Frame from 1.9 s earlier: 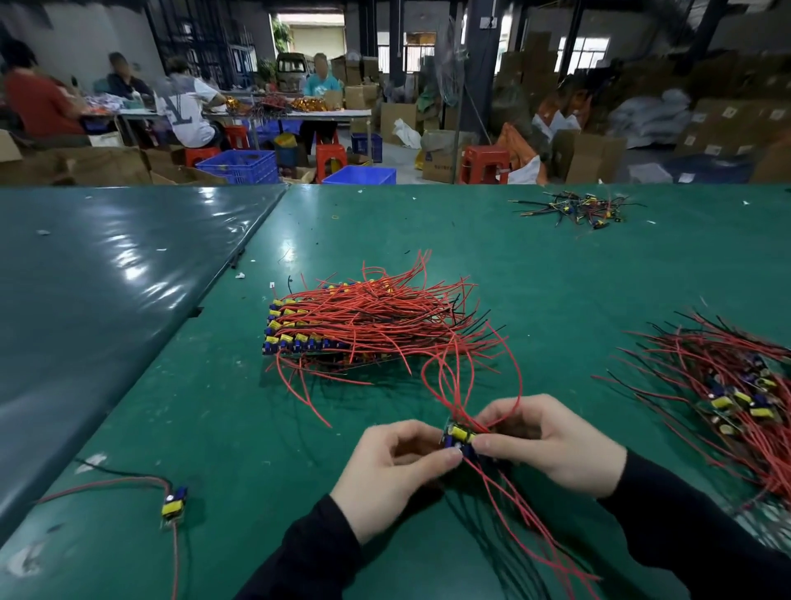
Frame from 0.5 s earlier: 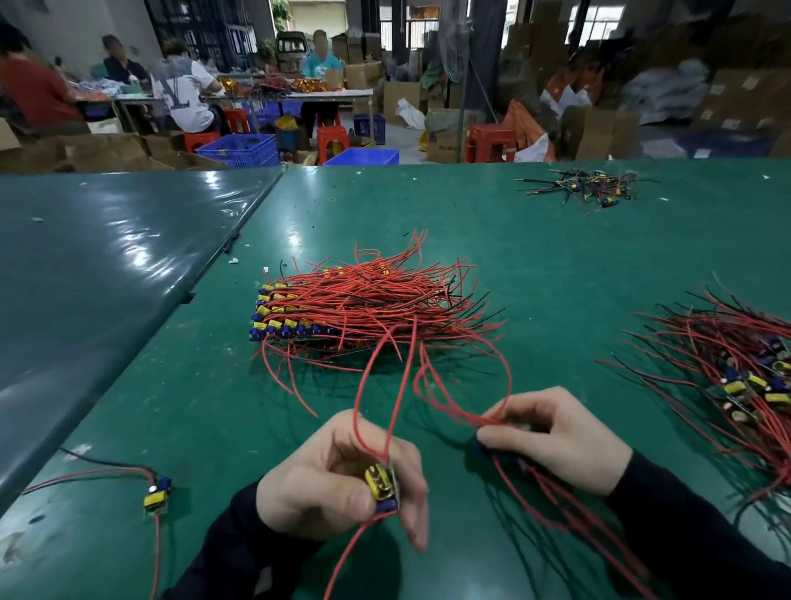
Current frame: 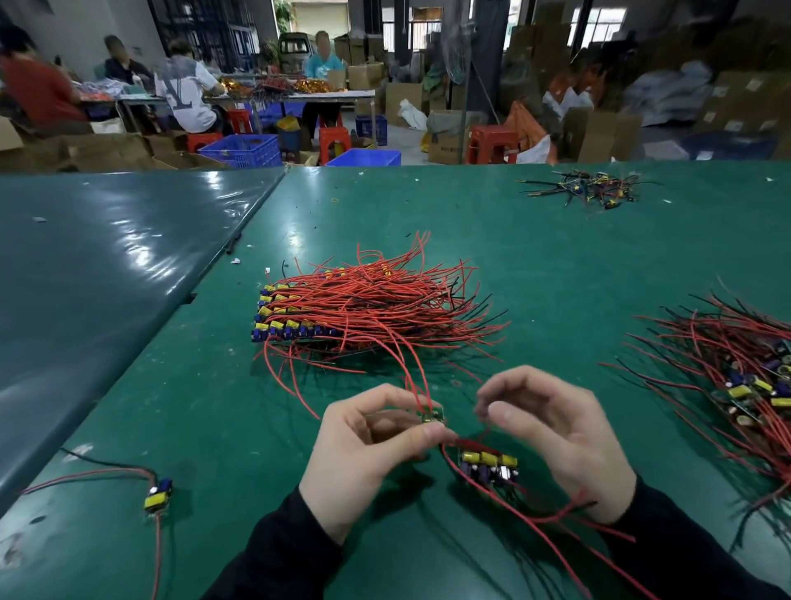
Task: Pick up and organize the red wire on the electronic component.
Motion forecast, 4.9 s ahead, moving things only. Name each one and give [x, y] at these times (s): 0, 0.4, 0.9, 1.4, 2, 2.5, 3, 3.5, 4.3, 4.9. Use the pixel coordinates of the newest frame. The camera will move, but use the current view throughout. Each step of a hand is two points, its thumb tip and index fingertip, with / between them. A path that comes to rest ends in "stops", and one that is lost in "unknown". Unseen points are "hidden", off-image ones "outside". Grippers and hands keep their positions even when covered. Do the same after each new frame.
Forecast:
small yellow-and-blue circuit board with red wires: [431, 417] [453, 456] [454, 485] [459, 484] [467, 475] [469, 490] [469, 501] [475, 518] [477, 524] [480, 545]
left hand: [447, 437]/[440, 414] [469, 459]/[452, 448] [471, 472]/[465, 460] [466, 448]/[475, 437] [469, 460]/[460, 460] [461, 445]/[457, 448] [455, 441]/[453, 438] [432, 424]/[440, 436] [405, 406]/[413, 402] [384, 386]/[407, 407]
right hand: [488, 415]/[482, 402] [445, 477]/[444, 410] [443, 489]/[438, 496] [444, 476]/[461, 499] [445, 482]/[437, 494] [441, 470]/[434, 494] [440, 472]/[444, 503] [443, 491]/[465, 524] [434, 482]/[469, 529] [429, 499]/[470, 543]

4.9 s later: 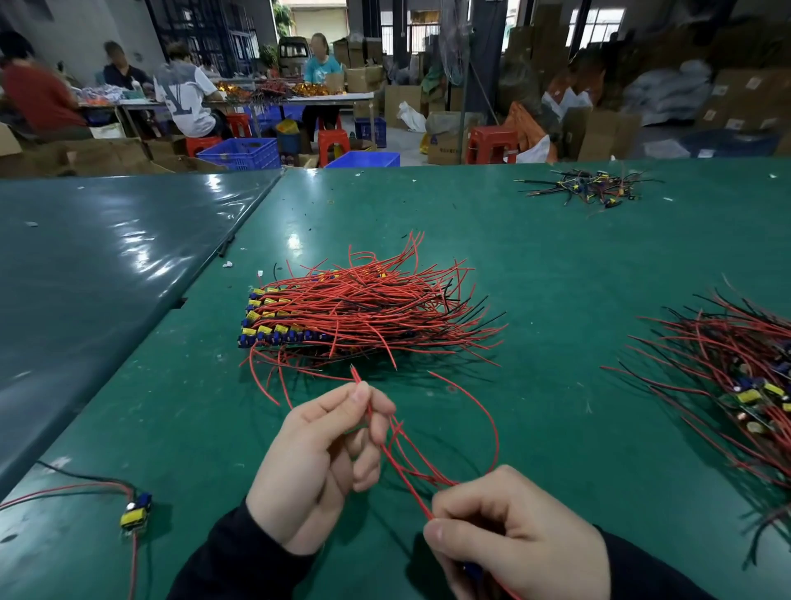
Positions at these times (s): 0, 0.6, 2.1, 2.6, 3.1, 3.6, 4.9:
small yellow-and-blue circuit board with red wires: [471, 568] [480, 520] [473, 446] [469, 450] [467, 450] [459, 458] [477, 428]
left hand: [371, 395]/[395, 417] [373, 387]/[332, 442] [397, 394]/[393, 410] [472, 486]/[476, 497] [449, 473]/[449, 493] [458, 465]/[446, 497] [424, 460]/[428, 486]
right hand: [417, 517]/[460, 565] [439, 480]/[469, 520] [473, 427]/[441, 432] [468, 440]/[452, 435] [471, 443]/[453, 442] [462, 453]/[446, 441] [462, 468]/[456, 417]

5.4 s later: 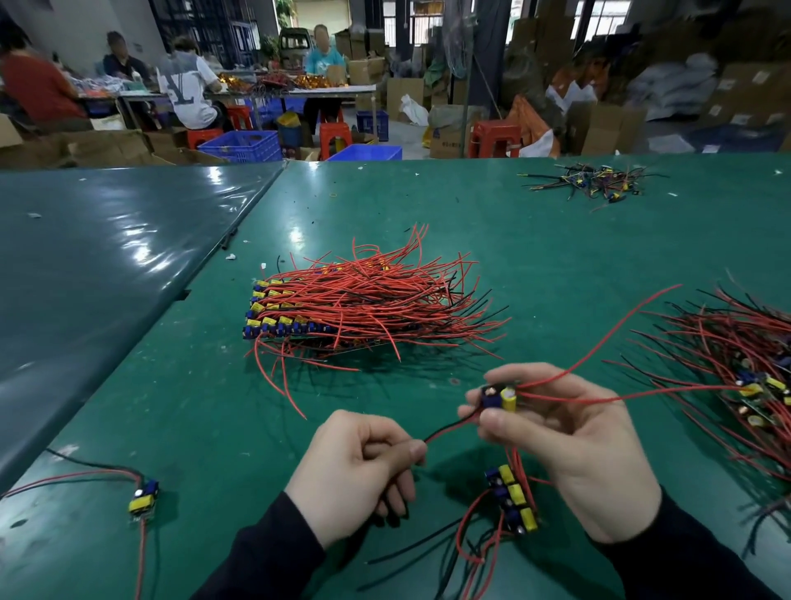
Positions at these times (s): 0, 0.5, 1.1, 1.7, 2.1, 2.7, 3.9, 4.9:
small yellow-and-blue circuit board with red wires: [498, 398] [508, 403] [534, 363] [508, 387] [464, 418] [392, 407] [376, 390] [400, 411]
left hand: [415, 445]/[418, 468] [406, 434]/[400, 463] [413, 421]/[394, 465] [397, 443]/[396, 450] [446, 416]/[458, 402] [379, 383]/[402, 384] [360, 370]/[377, 368] [377, 374]/[396, 377]
right hand: [484, 438]/[479, 385] [492, 449]/[497, 391] [536, 383]/[519, 351] [521, 384]/[507, 378] [480, 422]/[469, 416] [660, 321]/[568, 313] [452, 443]/[434, 495] [396, 424]/[422, 476]

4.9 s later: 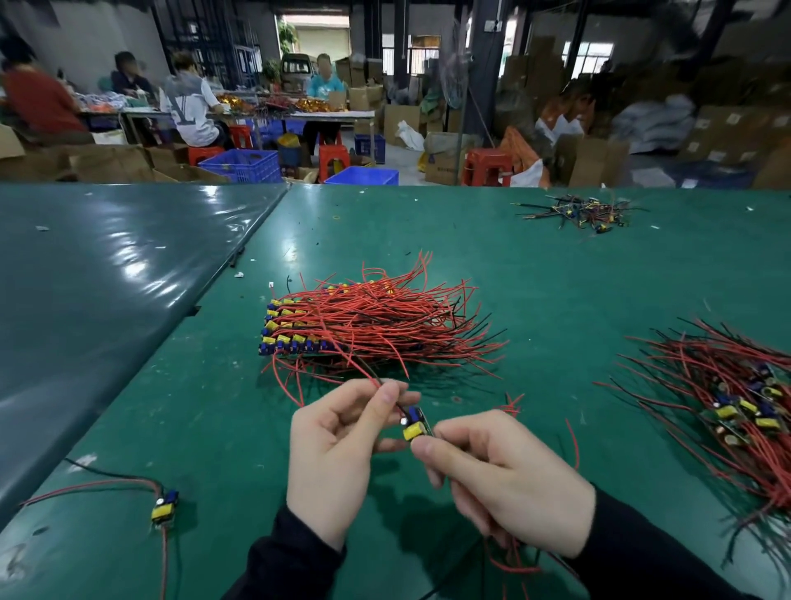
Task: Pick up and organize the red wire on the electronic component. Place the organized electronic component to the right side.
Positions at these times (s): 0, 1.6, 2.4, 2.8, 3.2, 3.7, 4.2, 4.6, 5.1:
small yellow-and-blue circuit board with red wires: [511, 489] [511, 489] [456, 452] [461, 468] [467, 472] [472, 478] [474, 467] [460, 455] [455, 459]
strip of joined circuit boards with red and black wires: [520, 518] [520, 518] [474, 479] [480, 493] [485, 496] [490, 499] [503, 494] [592, 371] [528, 444]

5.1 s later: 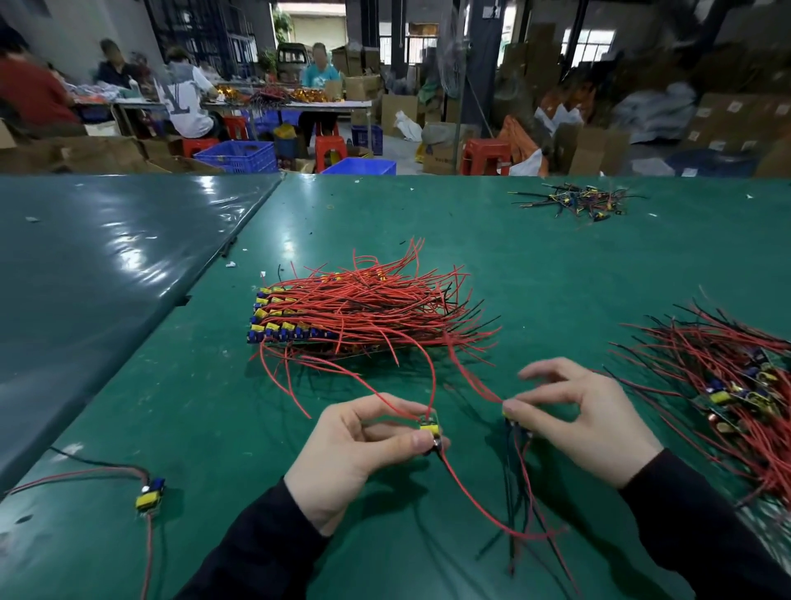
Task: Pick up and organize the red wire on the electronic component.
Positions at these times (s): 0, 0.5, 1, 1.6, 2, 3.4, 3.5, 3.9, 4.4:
small yellow-and-blue circuit board with red wires: [430, 435] [443, 441] [440, 442] [440, 488] [448, 501] [445, 523] [448, 520] [453, 515] [445, 575]
strip of joined circuit boards with red and black wires: [519, 428] [489, 454] stops
left hand: [433, 450]/[438, 417] [445, 455]/[445, 422] [460, 459]/[444, 420] [447, 490]/[469, 434] [452, 452]/[462, 445] [438, 436]/[455, 439] [438, 429]/[451, 434] [414, 414]/[425, 403] [414, 422]/[420, 434]
right hand: [504, 413]/[508, 416] [463, 452]/[476, 451] [457, 402]/[453, 431] [429, 451]/[429, 506] [428, 469]/[410, 495] [420, 464]/[418, 512] [419, 461]/[421, 508] [421, 466]/[432, 511] [412, 505]/[452, 545]

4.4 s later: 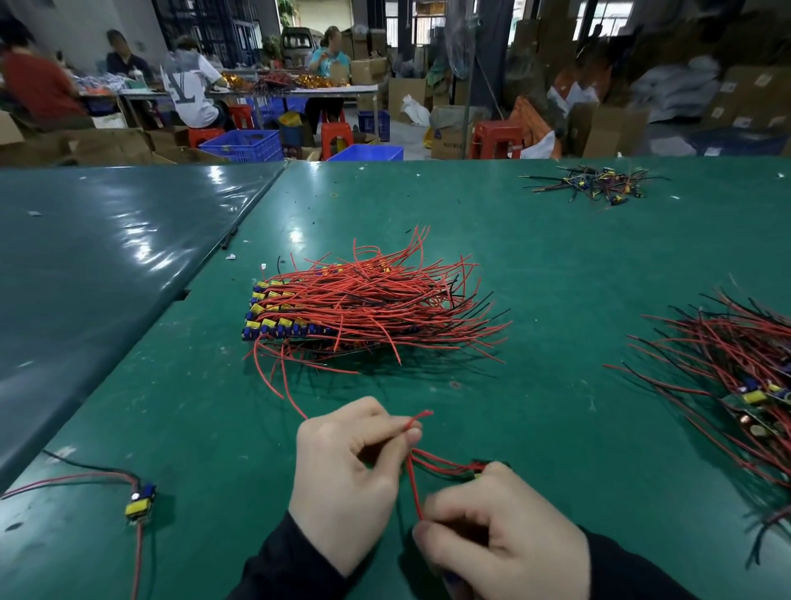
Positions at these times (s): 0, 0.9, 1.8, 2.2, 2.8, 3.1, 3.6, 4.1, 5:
small yellow-and-blue circuit board with red wires: [454, 576] [472, 524] [482, 569] [471, 589] [471, 572] [500, 516] [572, 463] [538, 358] [527, 358]
left hand: [417, 427]/[423, 440] [367, 360]/[361, 416] [362, 374]/[384, 380] [376, 388]/[373, 410] [397, 397]/[397, 420] [343, 372]/[365, 403] [407, 413]/[428, 445] [425, 423]/[441, 448] [454, 477]/[431, 535]
right hand: [414, 519]/[457, 565] [437, 479]/[464, 528] [420, 514]/[465, 570] [417, 531]/[443, 585] [423, 515]/[444, 577] [455, 489]/[477, 529] [495, 392]/[502, 450] [530, 357]/[501, 355] [538, 353]/[488, 351]

